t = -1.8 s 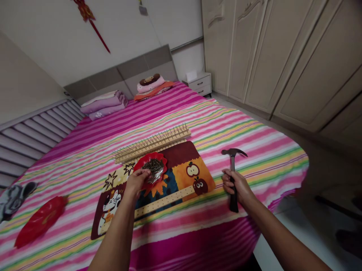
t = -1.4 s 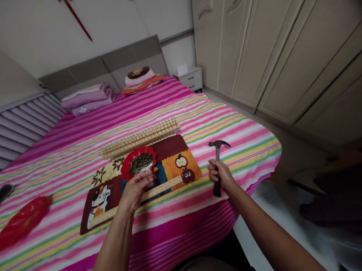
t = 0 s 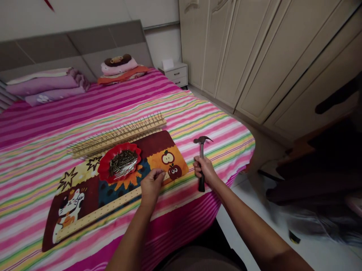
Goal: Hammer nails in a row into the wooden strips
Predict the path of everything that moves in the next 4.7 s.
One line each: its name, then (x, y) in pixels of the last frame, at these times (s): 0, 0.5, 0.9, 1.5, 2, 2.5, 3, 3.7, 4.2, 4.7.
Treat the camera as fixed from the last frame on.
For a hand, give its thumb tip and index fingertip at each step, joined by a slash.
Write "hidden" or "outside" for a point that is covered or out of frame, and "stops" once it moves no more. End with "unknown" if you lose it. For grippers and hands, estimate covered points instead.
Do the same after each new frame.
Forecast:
claw hammer: (202, 160) (184, 189) (183, 195) (185, 192) (194, 189) (196, 190) (202, 196) (195, 197) (176, 195) (196, 197)
metal nail: hidden hidden hidden hidden hidden (128, 154) (152, 177) (159, 175) (160, 176) hidden
left hand: (165, 173)/(164, 172) (165, 174)/(166, 175) (165, 174)/(166, 177) (165, 175)/(166, 175) (129, 161)/(132, 161) (129, 154)/(130, 156) (153, 176)/(150, 176) (159, 177)/(159, 178) (159, 177)/(160, 178) (132, 170)/(135, 167)
right hand: (195, 156)/(192, 156) (184, 189)/(175, 175) (180, 193)/(173, 179) (181, 192)/(178, 177) (192, 188)/(191, 175) (195, 189)/(192, 177) (200, 194)/(196, 180) (193, 194)/(188, 181) (175, 193)/(167, 181) (194, 194)/(191, 180)

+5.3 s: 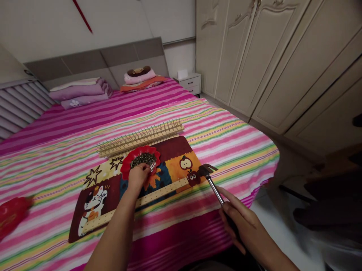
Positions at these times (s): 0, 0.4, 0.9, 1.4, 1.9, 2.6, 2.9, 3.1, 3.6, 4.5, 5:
claw hammer: (222, 202) (222, 204) (222, 204) (221, 204) (219, 205) (195, 203) (204, 201) (216, 201) (217, 201) (216, 206) (214, 206)
metal nail: hidden (143, 168) (161, 180) (170, 181) (174, 181) (175, 184) hidden hidden hidden hidden hidden
left hand: (148, 168)/(149, 170) (146, 166)/(143, 167) (163, 182)/(160, 178) (173, 181)/(170, 179) (175, 182)/(173, 181) (175, 184)/(175, 188) (174, 184)/(174, 182) (153, 175)/(154, 173) (152, 168)/(152, 170) (168, 184)/(165, 184) (169, 185)/(169, 185)
right hand: (223, 201)/(216, 187) (223, 203)/(215, 190) (222, 203)/(215, 188) (220, 203)/(213, 189) (218, 203)/(211, 189) (193, 201)/(182, 187) (202, 199)/(194, 185) (214, 200)/(208, 185) (215, 200)/(211, 187) (216, 204)/(209, 190) (214, 205)/(208, 190)

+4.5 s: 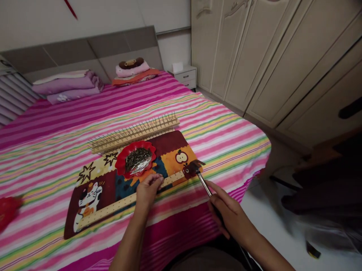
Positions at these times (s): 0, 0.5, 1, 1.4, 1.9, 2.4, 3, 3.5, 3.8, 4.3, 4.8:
claw hammer: (210, 196) (208, 196) (185, 195) (190, 195) (206, 196) (206, 196) (206, 197) (207, 198) (207, 198) stops
metal nail: hidden hidden hidden hidden hidden hidden (137, 163) (147, 175) (155, 178) (160, 180) (161, 180)
left hand: (164, 177)/(161, 178) (165, 179)/(165, 179) (165, 180)/(166, 182) (166, 180)/(167, 181) (144, 165)/(145, 166) (142, 165)/(143, 168) (141, 162)/(138, 164) (148, 178)/(144, 173) (157, 179)/(153, 178) (163, 179)/(158, 179) (163, 180)/(159, 180)
right hand: (210, 195)/(204, 182) (209, 195)/(203, 182) (185, 194)/(176, 180) (189, 194)/(181, 180) (204, 194)/(199, 181) (205, 194)/(199, 182) (205, 195)/(200, 183) (206, 196)/(200, 184) (206, 197)/(200, 183) (204, 198)/(199, 184) (203, 198)/(197, 184)

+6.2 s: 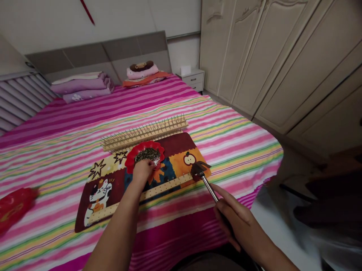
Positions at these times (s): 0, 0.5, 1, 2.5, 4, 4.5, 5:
claw hammer: (217, 201) (216, 201) (217, 204) (195, 203) (201, 201) (209, 201) (212, 202)
metal nail: hidden (150, 162) (147, 167) (165, 185) hidden hidden hidden
left hand: (153, 165)/(154, 167) (153, 161)/(150, 163) (149, 166)/(147, 164) (164, 185)/(163, 186) (158, 183)/(159, 182) (144, 170)/(145, 171) (140, 170)/(140, 171)
right hand: (216, 200)/(208, 185) (215, 200)/(208, 186) (216, 203)/(209, 188) (194, 203)/(184, 186) (199, 200)/(192, 184) (208, 199)/(203, 186) (212, 201)/(205, 186)

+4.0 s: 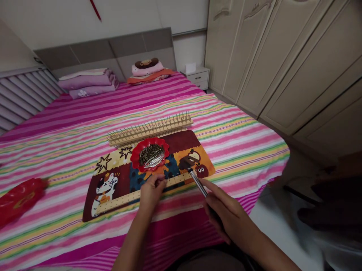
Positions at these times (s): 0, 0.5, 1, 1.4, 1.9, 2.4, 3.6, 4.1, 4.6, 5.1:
claw hammer: (206, 196) (214, 196) (217, 197) (216, 200) (208, 207) (206, 209) (184, 204) (205, 203) (204, 203) (202, 208)
metal nail: hidden hidden (145, 162) (147, 167) (153, 182) (163, 181) (165, 181) hidden hidden hidden
metal nail: hidden hidden hidden hidden hidden hidden hidden hidden (145, 161) (147, 179)
left hand: (163, 178)/(164, 177) (148, 165)/(150, 166) (145, 165)/(145, 165) (149, 169)/(145, 166) (154, 183)/(153, 179) (164, 179)/(162, 180) (164, 182)/(165, 183) (149, 165)/(152, 165) (146, 162)/(146, 165) (147, 180)/(148, 175)
right hand: (206, 194)/(197, 179) (214, 194)/(208, 182) (217, 196)/(209, 182) (216, 199)/(210, 184) (205, 207)/(203, 188) (203, 208)/(201, 189) (183, 204)/(179, 187) (203, 203)/(201, 186) (202, 203)/(200, 185) (198, 208)/(196, 189)

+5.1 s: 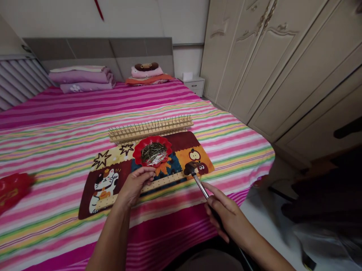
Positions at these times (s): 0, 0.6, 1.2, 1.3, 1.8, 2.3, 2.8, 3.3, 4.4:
claw hammer: (208, 198) (207, 198) (204, 200) (203, 200) (181, 192) (201, 192) (211, 193) (208, 195) (203, 201)
metal nail: (154, 172) (162, 177) (162, 177) (163, 177) (164, 178) hidden hidden hidden hidden
left hand: (155, 173)/(154, 170) (164, 177)/(161, 175) (163, 176)/(161, 175) (163, 177)/(162, 176) (163, 179)/(164, 180) (160, 176)/(161, 174) (155, 160)/(157, 161) (155, 161)/(156, 162) (154, 177)/(152, 176)
right hand: (206, 197)/(201, 182) (206, 197)/(201, 183) (204, 199)/(198, 185) (202, 199)/(196, 184) (181, 192)/(171, 178) (200, 190)/(194, 177) (210, 192)/(206, 179) (207, 194)/(203, 181) (201, 201)/(197, 185)

